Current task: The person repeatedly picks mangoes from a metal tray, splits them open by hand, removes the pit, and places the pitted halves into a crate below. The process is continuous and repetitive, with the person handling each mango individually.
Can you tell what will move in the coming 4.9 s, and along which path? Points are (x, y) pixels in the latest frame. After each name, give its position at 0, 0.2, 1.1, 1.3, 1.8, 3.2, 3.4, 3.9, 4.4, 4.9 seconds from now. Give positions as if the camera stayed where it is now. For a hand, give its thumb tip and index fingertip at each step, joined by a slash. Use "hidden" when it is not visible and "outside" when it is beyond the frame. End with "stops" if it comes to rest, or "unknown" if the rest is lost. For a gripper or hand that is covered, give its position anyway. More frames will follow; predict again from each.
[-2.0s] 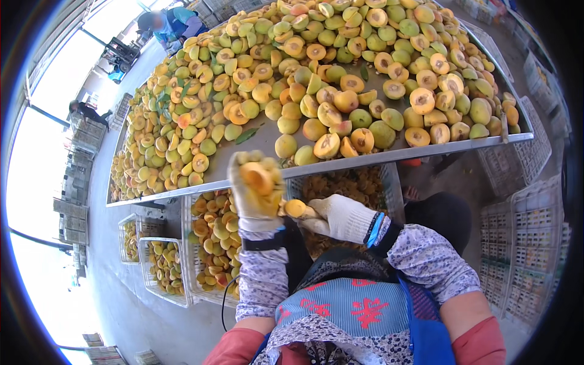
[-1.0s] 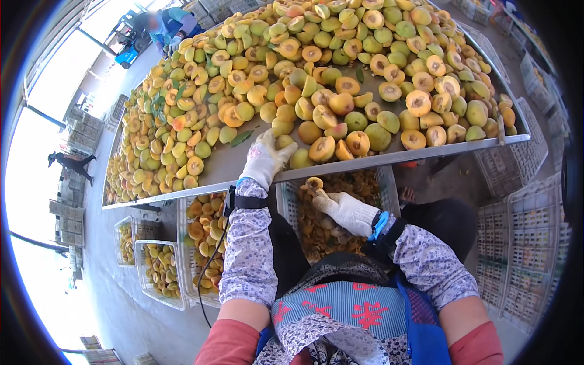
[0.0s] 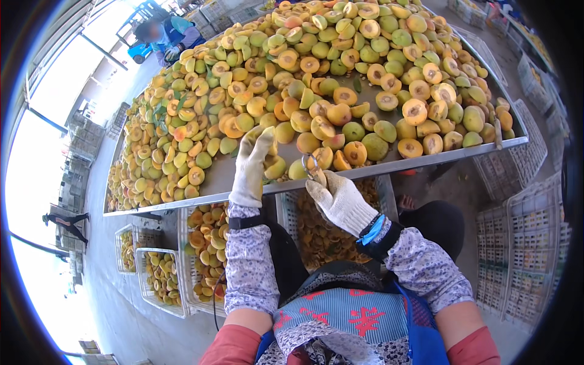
metal pitting knife: (311, 167) (304, 162) (308, 175) (301, 179) (303, 196) (307, 198) (298, 219) (324, 198) (317, 195) (305, 175)
yellow fruit half: (267, 149) (297, 154) (300, 169) (293, 172) (303, 182) (306, 190) (262, 183) hidden hidden hidden
yellow-green fruit half: (276, 168) (276, 168) (276, 168) (276, 168) (276, 168) (276, 168) (276, 168) (276, 168) (274, 158) (290, 166)
left hand: (264, 133)/(267, 132) (270, 141)/(297, 140) (288, 152)/(298, 149) (264, 154)/(291, 148) (297, 147)/(316, 177) (283, 150)/(308, 173) (239, 155)/(250, 164) (257, 166)/(239, 159) (276, 160)/(264, 144) (276, 154)/(284, 141)
right hand: (309, 185)/(314, 190) (302, 182)/(312, 183) (305, 193)/(305, 191) (298, 196)/(296, 198) (303, 198)/(310, 230) (307, 206)/(316, 236) (307, 237)/(317, 242) (324, 209)/(336, 206) (317, 206)/(329, 201) (306, 192)/(312, 187)

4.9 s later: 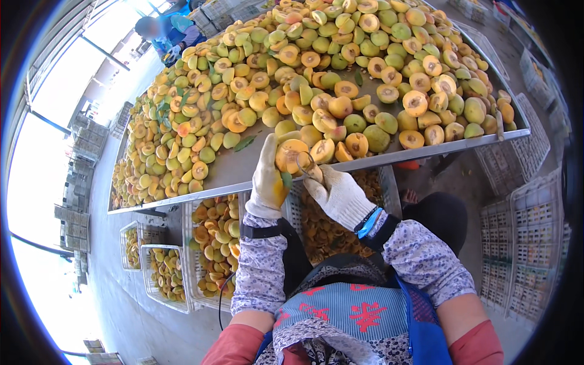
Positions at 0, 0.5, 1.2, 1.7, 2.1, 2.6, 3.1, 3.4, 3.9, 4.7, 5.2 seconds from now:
metal pitting knife: (308, 166) (311, 174) (311, 182) (309, 176) (310, 177) (311, 177) (309, 183) (308, 181) (311, 190) (306, 214) (315, 203)
yellow-green fruit half: (292, 156) (305, 165) (305, 171) (302, 168) (303, 169) (305, 168) (304, 174) (303, 173) (309, 176) (266, 183) hidden
left hand: (279, 146)/(287, 133) (281, 149)/(305, 146) (285, 151)/(309, 157) (277, 154)/(301, 147) (279, 152)/(303, 150) (288, 157)/(302, 148) (287, 152)/(300, 148) (283, 150)/(301, 143) (299, 151)/(315, 154) (248, 155)/(262, 151) (287, 137)/(279, 120)
right hand: (309, 183)/(315, 178) (307, 190)/(304, 187) (311, 195)/(323, 194) (305, 194)/(302, 190) (307, 191)/(309, 189) (303, 192)/(300, 196) (302, 196)/(301, 196) (303, 193)/(304, 213) (309, 192)/(313, 223) (314, 228)/(324, 225) (316, 213)/(329, 210)

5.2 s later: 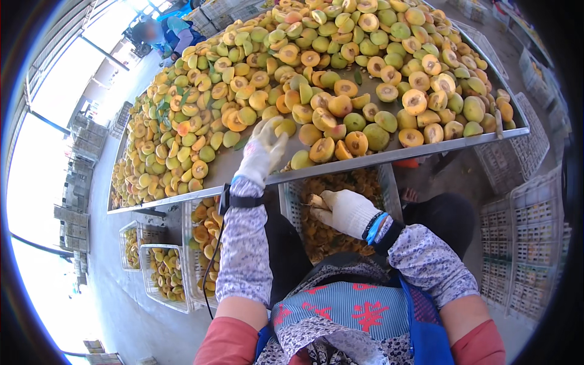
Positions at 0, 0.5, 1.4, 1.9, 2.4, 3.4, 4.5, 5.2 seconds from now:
metal pitting knife: (315, 202) (310, 170) (313, 182) (308, 184) (301, 190) (332, 191) (309, 172) (309, 176)
yellow-green fruit half: (286, 128) (284, 145) (306, 170) (303, 169) (301, 178) hidden hidden hidden
orange fruit half: (310, 134) (310, 134) (310, 134) (310, 134) (310, 134) (305, 135) (298, 164) (301, 168)
left hand: (286, 136)/(278, 119) (268, 130)/(288, 130) (292, 146)/(308, 156) (291, 139)/(318, 156) (296, 145)/(319, 164) (311, 143)/(312, 129) (268, 141)/(302, 145) (273, 144)/(305, 150)
right hand: (315, 211)/(329, 208) (307, 186)/(313, 176) (309, 190)/(322, 191) (305, 194)/(305, 204) (301, 198)/(309, 224) (331, 197)/(343, 195) (307, 186)/(310, 178) (304, 190)/(306, 188)

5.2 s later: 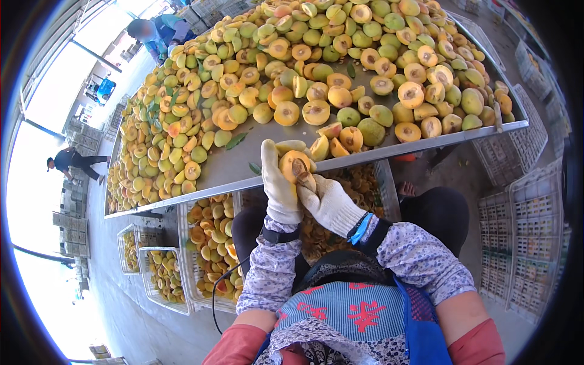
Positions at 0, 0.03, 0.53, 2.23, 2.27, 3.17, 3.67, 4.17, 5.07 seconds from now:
metal pitting knife: (304, 174) (304, 175) (303, 177) (294, 193) (296, 197) (318, 204) (313, 155) (303, 164) (301, 178)
orange fruit half: (295, 166) (295, 166) (293, 168) (289, 177) (287, 177) hidden hidden hidden hidden
yellow fruit half: (287, 113) (287, 113) (287, 113) (287, 113) (287, 113) (287, 113) (293, 130) (287, 157) (278, 171)
left hand: (265, 143)/(299, 148) (265, 143)/(299, 148) (261, 147)/(299, 148) (269, 145)/(288, 158) (268, 145)/(285, 158) (277, 106)/(254, 97) (277, 130)/(275, 119) (268, 138)/(284, 138) (270, 141)/(295, 151)
right hand: (298, 189)/(301, 186) (298, 190)/(301, 187) (299, 192)/(298, 189) (292, 205)/(302, 219) (289, 207)/(297, 216) (318, 215)/(331, 212) (311, 170)/(319, 165) (301, 179)/(311, 175) (298, 192)/(305, 190)

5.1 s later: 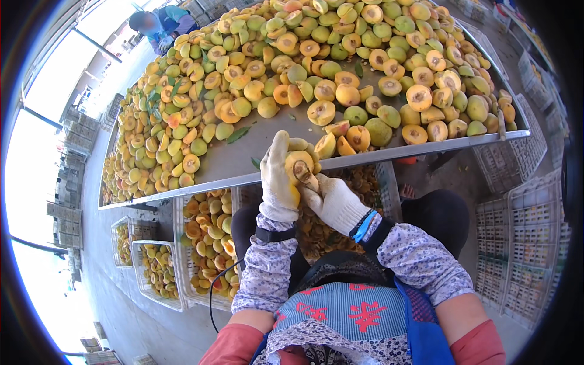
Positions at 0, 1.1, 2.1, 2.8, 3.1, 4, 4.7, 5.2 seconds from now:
metal pitting knife: (306, 175) (304, 182) (307, 187) (328, 205) (321, 204) (333, 157) (316, 156) (314, 163)
yellow fruit half: (299, 165) (303, 167) (310, 178) (205, 194) hidden hidden hidden hidden
red-tinged yellow fruit half: (325, 146) (325, 146) (325, 146) (325, 146) (325, 146) (300, 128) (307, 150) (310, 156)
left hand: (277, 135)/(302, 146) (289, 133)/(313, 154) (294, 140)/(315, 161) (178, 171)/(197, 171) (282, 147)/(275, 139) (285, 112)/(302, 119) (284, 131)/(307, 121) (294, 142)/(301, 119)
right hand: (302, 189)/(309, 188) (299, 189)/(305, 212) (308, 201)/(316, 228) (327, 215)/(338, 212) (321, 213)/(333, 209) (328, 169)/(336, 166) (311, 172)/(312, 172) (307, 176)/(303, 200)

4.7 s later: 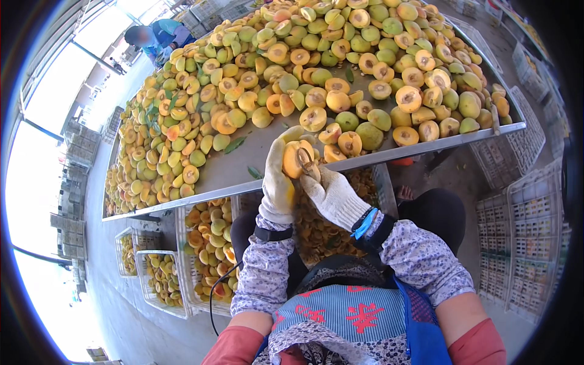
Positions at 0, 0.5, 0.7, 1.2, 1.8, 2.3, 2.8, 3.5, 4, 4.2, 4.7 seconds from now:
metal pitting knife: (308, 163) (305, 171) (306, 166) (306, 181) (308, 184) (305, 178) (308, 179) (306, 182) stops
red-tinged yellow fruit half: (297, 159) (298, 164) (299, 161) (300, 170) (302, 173) (296, 169) (297, 172) (300, 170) (299, 174) stops
left hand: (274, 142)/(297, 130) (283, 152)/(290, 129) (278, 145)/(293, 126) (282, 141)/(303, 143) (283, 145)/(303, 144) (272, 146)/(290, 141) (273, 150)/(291, 141) (282, 146)/(301, 143) (284, 149)/(301, 148) (281, 150)/(298, 147) (277, 149)/(297, 145)
right hand: (303, 179)/(305, 179) (298, 183)/(297, 207) (303, 179)/(301, 205) (297, 195)/(297, 197) (303, 197)/(305, 196) (303, 193)/(309, 191) (303, 192)/(305, 190) (298, 192)/(300, 206) (296, 201)/(297, 208) (294, 198)/(297, 208) (295, 196)/(296, 205)

